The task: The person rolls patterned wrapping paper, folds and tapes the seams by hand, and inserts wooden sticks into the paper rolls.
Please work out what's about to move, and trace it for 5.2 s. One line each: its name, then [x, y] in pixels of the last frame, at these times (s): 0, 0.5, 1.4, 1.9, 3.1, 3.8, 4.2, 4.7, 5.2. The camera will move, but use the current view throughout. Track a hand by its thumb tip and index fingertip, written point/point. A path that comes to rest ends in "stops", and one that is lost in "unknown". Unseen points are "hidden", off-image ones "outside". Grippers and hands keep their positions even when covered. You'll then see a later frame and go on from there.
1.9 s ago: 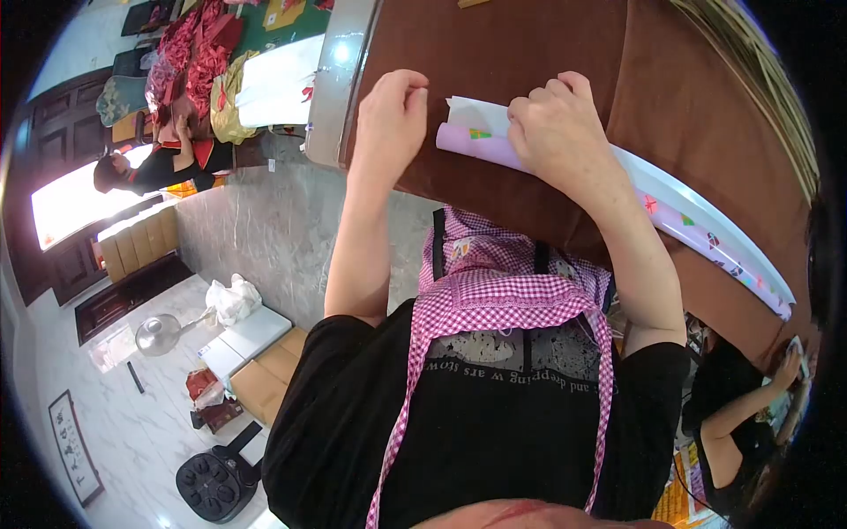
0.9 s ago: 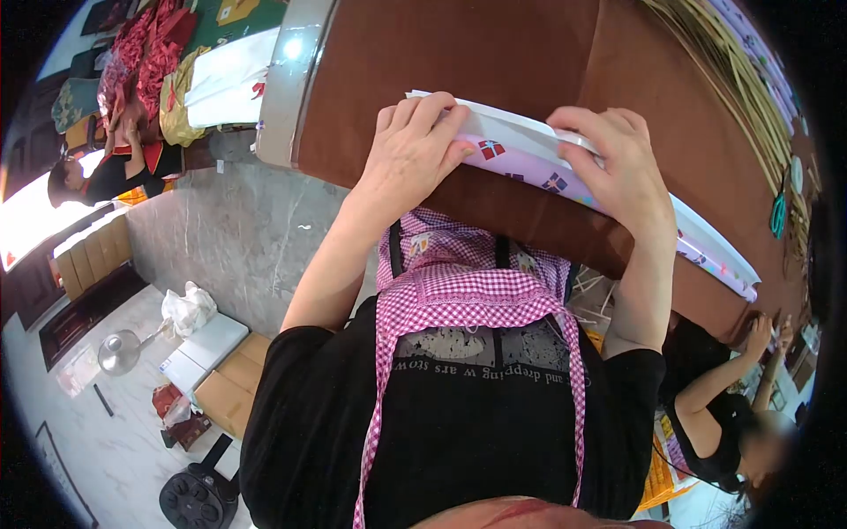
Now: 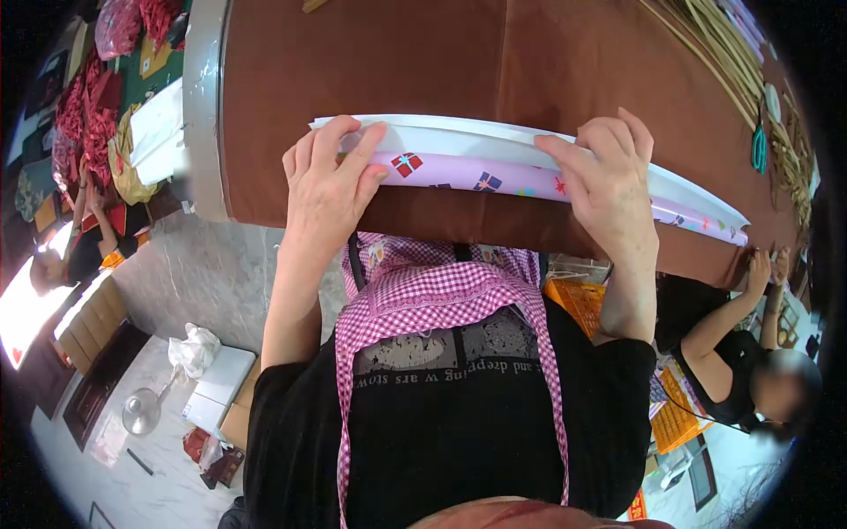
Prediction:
white tape roll: [565, 145] hidden hidden hidden hidden hidden [588, 147] [584, 138] [580, 151]
left hand: [384, 168]/[380, 131] [385, 167]/[379, 131] [385, 168]/[375, 132] [416, 175]/[412, 135] [472, 174]/[466, 131] [463, 176]/[468, 132] [466, 175]/[470, 132] [474, 178]/[467, 138] unknown
right hand: [574, 161]/[550, 142] [572, 162]/[542, 133] [569, 162]/[541, 133] [567, 165]/[545, 132] [565, 163]/[545, 133] [585, 162]/[552, 130] [595, 170]/[579, 126] [602, 167]/[605, 113] [601, 181]/[594, 145]

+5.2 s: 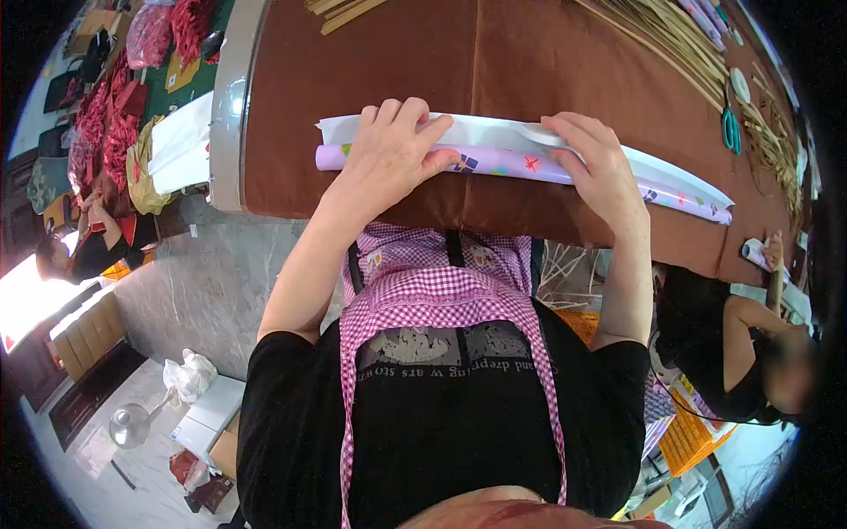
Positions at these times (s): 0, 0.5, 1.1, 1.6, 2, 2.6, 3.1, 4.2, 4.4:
right hand: [563, 153]/[550, 121] [555, 176]/[548, 139] [569, 217]/[568, 183] [455, 288]/[447, 275] [432, 290]/[426, 271] [417, 279]/[419, 261] [418, 277]/[413, 264] [398, 284]/[391, 274] [394, 283]/[391, 277]

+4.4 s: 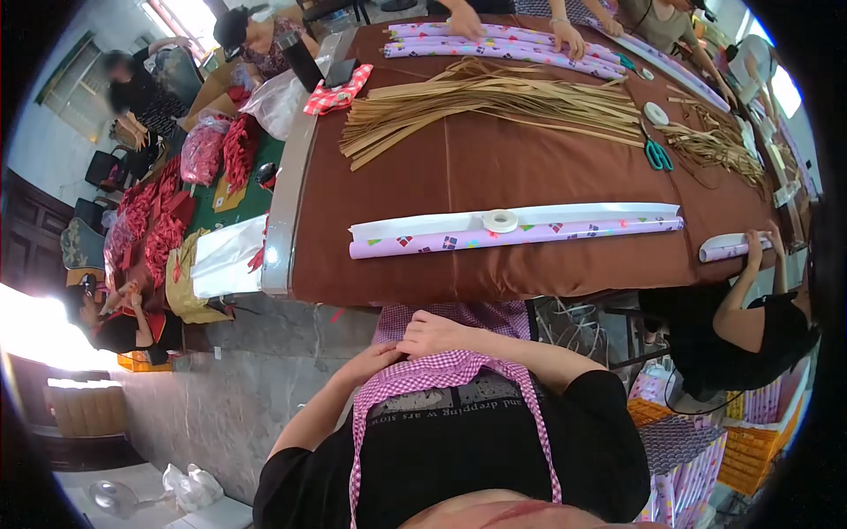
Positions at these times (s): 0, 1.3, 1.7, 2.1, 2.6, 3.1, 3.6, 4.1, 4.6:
purple-framed eyeglasses: hidden [455, 258] [455, 245] [472, 194] [436, 189] [404, 217] [411, 179] [436, 121] [445, 134]
left hand: [403, 349]/[410, 351] [397, 356]/[405, 345] [402, 345]/[394, 333] [377, 349]/[378, 327] [425, 185]/[423, 167] [392, 191]/[390, 181] [366, 156]/[367, 145] [324, 126]/[319, 106] [306, 200]/[295, 139]
right hand: [408, 353]/[406, 346] [498, 246]/[493, 236] [504, 235]/[499, 226] [525, 190]/[517, 187] [481, 180]/[478, 171] [451, 245]/[450, 209] [460, 184]/[456, 176] [577, 125]/[564, 117] [629, 214]/[630, 194]

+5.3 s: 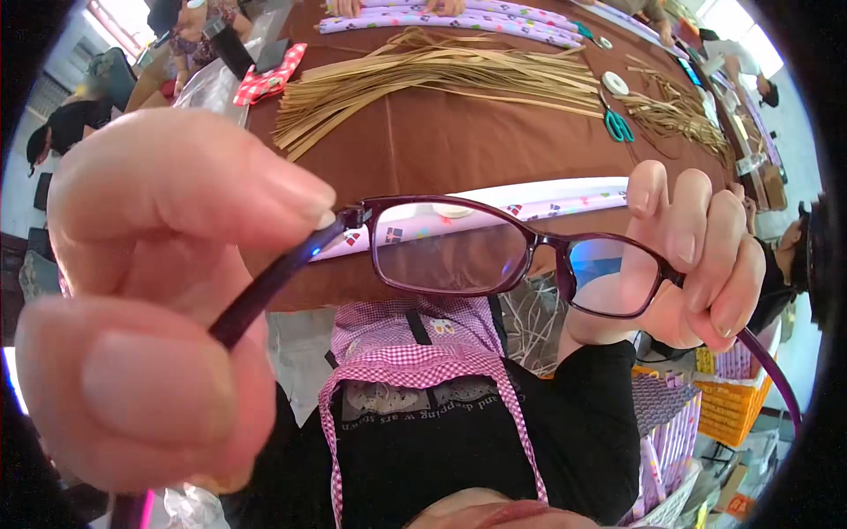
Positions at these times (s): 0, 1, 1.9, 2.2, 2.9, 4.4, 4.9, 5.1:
lilac patterned wrapping paper roll: [503, 206] [503, 206] [503, 206] [503, 206] [486, 213] [501, 218] stops
white tape roll: [454, 206] [454, 206] [454, 206] [454, 206] [448, 208] [536, 185] stops
left hand: [224, 364]/[191, 282] [225, 522]/[200, 523] [210, 382]/[188, 382] [327, 228]/[331, 205] [418, 223]/[413, 212] [419, 226]/[420, 204] stops
right hand: [707, 382]/[706, 345] [703, 425]/[715, 417] [643, 340]/[663, 323] [542, 233]/[537, 201] [461, 226]/[444, 202] [537, 192]/[526, 187] stops

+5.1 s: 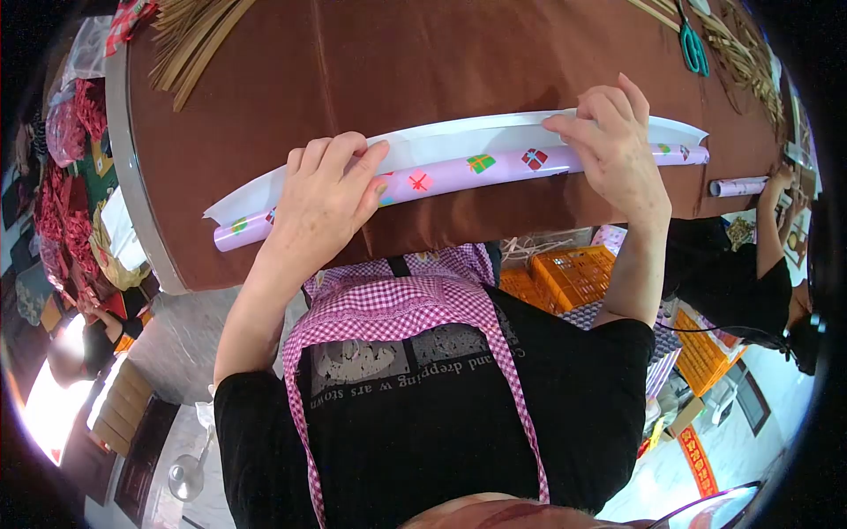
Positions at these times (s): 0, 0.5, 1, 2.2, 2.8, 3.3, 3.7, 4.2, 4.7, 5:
lilac patterned wrapping paper roll: [515, 153] [513, 153] [512, 152] [513, 148] [448, 168] [393, 184] [397, 181] stops
white tape roll: [574, 123] hidden hidden hidden hidden hidden hidden [470, 153] [621, 156] [626, 159]
left hand: [376, 187]/[381, 150] [373, 188]/[381, 150] [386, 187]/[385, 151] [529, 160]/[527, 126] [376, 214]/[373, 190] [348, 213]/[344, 177] [411, 183]/[412, 155] [415, 179]/[417, 154] stops
right hand: [580, 135]/[558, 123] [572, 131]/[549, 120] [569, 132]/[549, 118] [570, 136]/[554, 119] [510, 147]/[494, 133] [452, 160]/[450, 154] [449, 160]/[442, 147] [494, 157]/[456, 135] [610, 155]/[600, 140] [621, 159]/[609, 151]

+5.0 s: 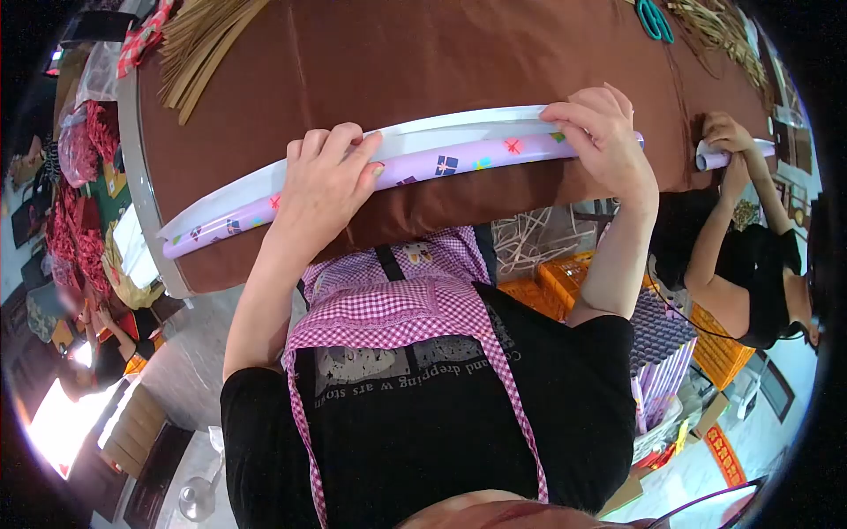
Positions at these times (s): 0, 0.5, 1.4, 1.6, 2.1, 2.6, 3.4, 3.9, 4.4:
lilac patterned wrapping paper roll: [364, 168] [365, 167] [363, 166] [365, 165] [382, 163] [425, 157] [423, 154] [426, 151] [431, 149]
white tape roll: [569, 118] hidden hidden hidden hidden hidden [629, 118] [641, 123] [655, 130]
left hand: [373, 169]/[376, 140] [372, 171]/[376, 139] [393, 165]/[393, 137] [420, 159]/[420, 131] [498, 143]/[496, 120] [516, 143]/[510, 120] [517, 143]/[522, 118] stops
right hand: [568, 123]/[554, 116] [558, 120]/[542, 109] [548, 119]/[536, 106] [549, 122]/[536, 107] [545, 122]/[541, 115] [540, 124]/[544, 119] [625, 119]/[614, 109] [639, 124]/[631, 116] [653, 125]/[644, 116]

